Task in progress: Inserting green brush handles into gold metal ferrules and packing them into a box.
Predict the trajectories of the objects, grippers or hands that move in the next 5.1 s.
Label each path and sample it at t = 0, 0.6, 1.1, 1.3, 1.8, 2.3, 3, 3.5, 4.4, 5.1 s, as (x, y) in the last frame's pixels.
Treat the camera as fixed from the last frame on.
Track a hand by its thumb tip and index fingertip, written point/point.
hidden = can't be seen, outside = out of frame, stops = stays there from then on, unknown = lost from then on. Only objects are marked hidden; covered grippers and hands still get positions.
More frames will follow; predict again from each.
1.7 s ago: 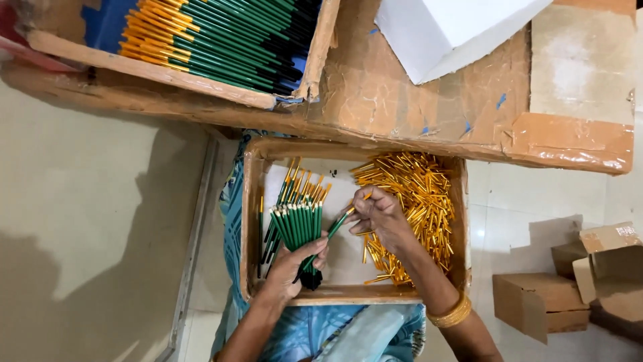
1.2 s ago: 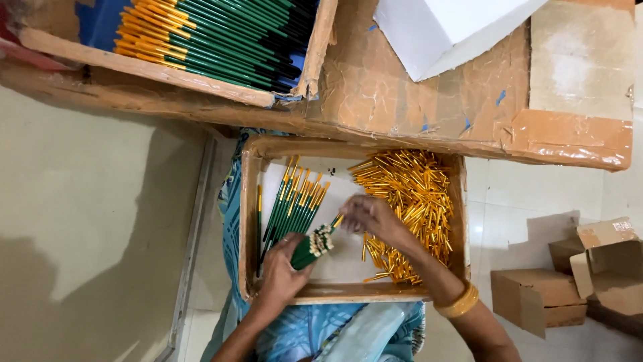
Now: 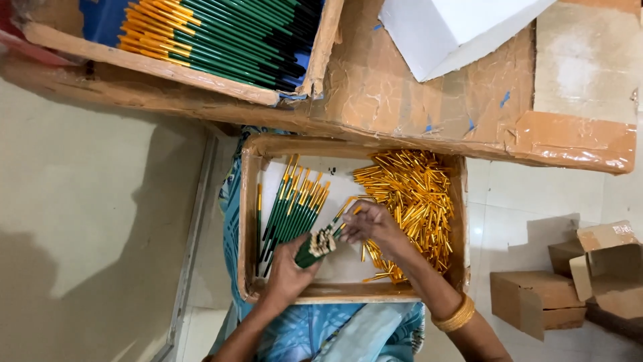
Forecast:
bundle of green brush handles: (312, 250) (289, 240) (303, 231) (309, 241) (282, 242) (297, 232) (295, 247) (289, 232) (291, 245) (299, 232)
gold ferrule with bristles: (348, 220) (350, 235) hidden hidden hidden hidden hidden hidden hidden hidden
gold ferrule with bristles: hidden hidden (360, 206) (355, 210) (344, 225) hidden hidden hidden hidden hidden
green brush handle: (336, 234) (320, 259) hidden hidden hidden hidden hidden hidden hidden hidden
green brush handle: hidden hidden (338, 229) (337, 230) (318, 246) hidden hidden hidden hidden hidden
left hand: (324, 255)/(320, 244) (309, 250)/(303, 232) (326, 243)/(327, 234) (329, 245)/(326, 234) (299, 249)/(296, 244) (318, 242)/(320, 232) (310, 251)/(302, 244) (311, 240)/(313, 230) (306, 250)/(300, 240) (323, 244)/(325, 234)
right hand: (350, 216)/(348, 220) (365, 173)/(362, 166) (359, 204)/(357, 205) (351, 210)/(351, 213) (362, 176)/(365, 176) (360, 198)/(356, 198) (342, 181)/(344, 175) (351, 187)/(349, 187) (363, 179)/(356, 170) (359, 201)/(356, 204)

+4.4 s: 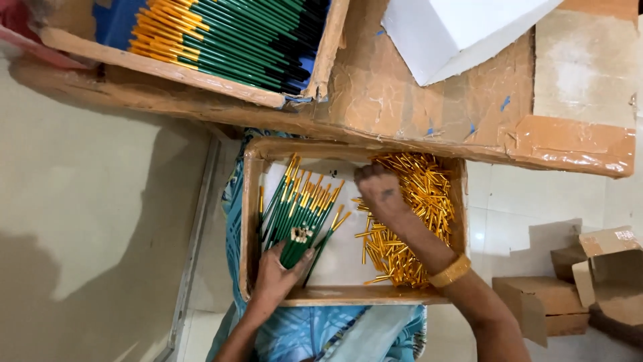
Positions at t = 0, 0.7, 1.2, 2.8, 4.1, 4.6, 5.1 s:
bundle of green brush handles: (295, 248) (304, 235) (309, 253) (297, 252) (318, 261) (295, 246) (305, 236)
left hand: (310, 254)/(304, 243) (327, 247)/(329, 237) (318, 258)/(314, 245) (311, 259)/(306, 250) (318, 270)/(319, 246) (315, 255)/(309, 242) (327, 247)/(331, 238)
right hand: (366, 184)/(359, 175) (363, 205)/(360, 208) (347, 216)/(346, 214) (371, 181)/(373, 173) (353, 218)/(351, 223) (366, 181)/(360, 173) (370, 201)/(366, 204)

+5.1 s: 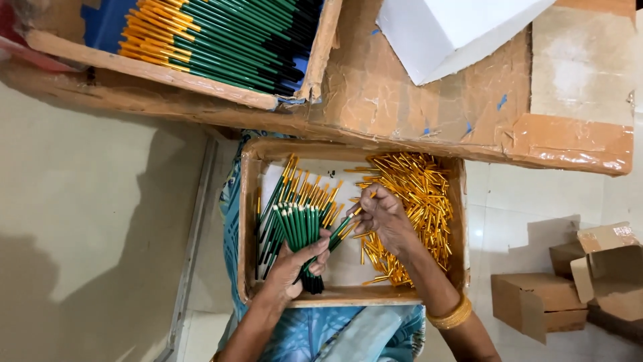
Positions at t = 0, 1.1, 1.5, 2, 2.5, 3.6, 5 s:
bundle of green brush handles: (300, 234) (296, 236) (311, 232) (301, 248) (296, 236) (292, 249) (305, 253)
left hand: (323, 245)/(327, 235) (320, 244)/(321, 233) (332, 242)/(335, 233) (313, 252)/(306, 241) (320, 246)/(322, 233) (303, 257)/(303, 251) (310, 263)/(306, 242)
right hand: (366, 198)/(362, 201) (365, 177)/(366, 171) (368, 202)/(366, 203) (354, 184)/(354, 174) (353, 198)/(352, 197) (378, 188)/(370, 178) (350, 197)/(352, 195)

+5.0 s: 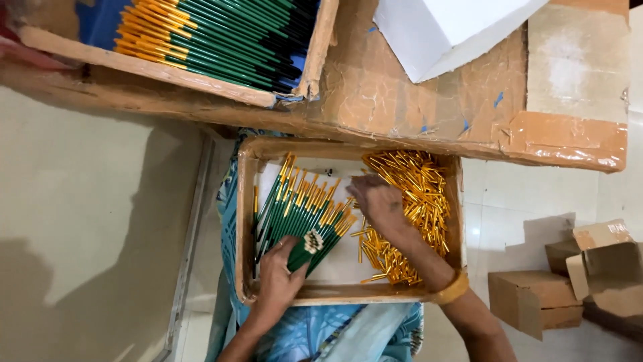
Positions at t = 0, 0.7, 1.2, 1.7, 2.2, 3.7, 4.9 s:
bundle of green brush handles: (302, 251) (303, 236) (311, 241) (290, 246) (300, 238) (287, 244) (318, 257)
left hand: (308, 260)/(303, 240) (324, 246)/(328, 233) (334, 252)/(335, 240) (302, 253)/(300, 242) (321, 249)/(327, 236) (309, 251)/(309, 238) (314, 270)/(314, 242)
right hand: (347, 194)/(349, 192) (368, 186)/(366, 185) (359, 213)/(356, 218) (339, 206)/(339, 194) (363, 204)/(359, 205) (348, 182)/(351, 177) (345, 217)/(345, 221)

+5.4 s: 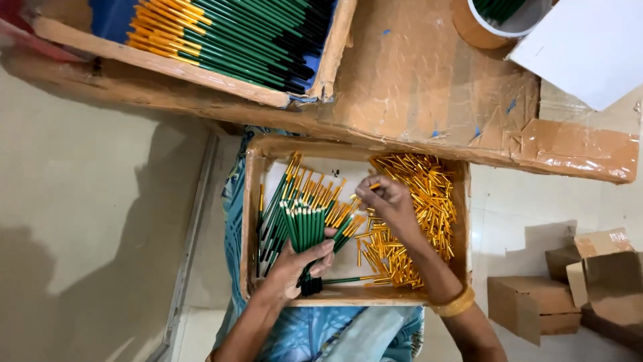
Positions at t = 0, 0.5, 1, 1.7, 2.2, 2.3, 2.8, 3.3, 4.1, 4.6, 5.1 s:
bundle of green brush handles: (305, 234) (314, 236) (310, 241) (306, 251) (302, 236) (307, 235) (318, 244) (295, 246) (310, 236) (305, 246) (305, 236)
left hand: (328, 246)/(332, 234) (335, 246)/(341, 235) (333, 251)/(334, 238) (312, 257)/(309, 237) (320, 244)/(323, 240) (324, 244)/(330, 237) (334, 251)/(335, 243) (307, 253)/(309, 251) (333, 248)/(338, 238) (315, 251)/(306, 235) (325, 244)/(329, 230)
right hand: (361, 192)/(361, 191) (375, 203)/(371, 204) (356, 223)/(356, 230) (364, 201)/(362, 199) (369, 187)/(370, 183) (364, 196)/(364, 194) (360, 214)/(360, 216) (383, 187)/(379, 174) (367, 211)/(365, 212) (380, 188)/(377, 186) (377, 184)/(380, 181)

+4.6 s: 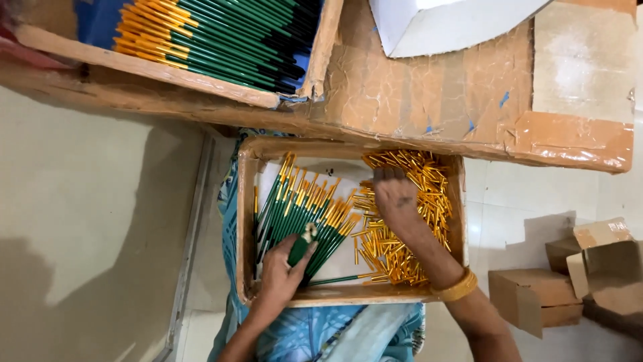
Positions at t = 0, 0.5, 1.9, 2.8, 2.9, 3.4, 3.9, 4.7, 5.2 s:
bundle of green brush handles: (300, 247) (301, 237) (297, 240) (318, 248) (323, 251) (294, 239) (309, 238) (294, 244) (308, 237)
green brush with gold ferrule: hidden hidden hidden (348, 232) (350, 232) (360, 251) stops
left hand: (311, 251)/(302, 236) (321, 245)/(324, 230) (315, 246)/(320, 235) (334, 251)/(335, 239) (329, 255)/(330, 238) (306, 246)/(311, 234) (328, 248)/(334, 236) (309, 251)/(309, 239) (326, 250)/(333, 238)
right hand: (374, 187)/(372, 184) (370, 183)/(373, 180) (371, 176)/(369, 165) (358, 213)/(357, 219) (354, 215)/(353, 222) (369, 177)/(368, 176) (363, 206)/(361, 206) (372, 178)/(367, 169) (365, 204)/(363, 204)

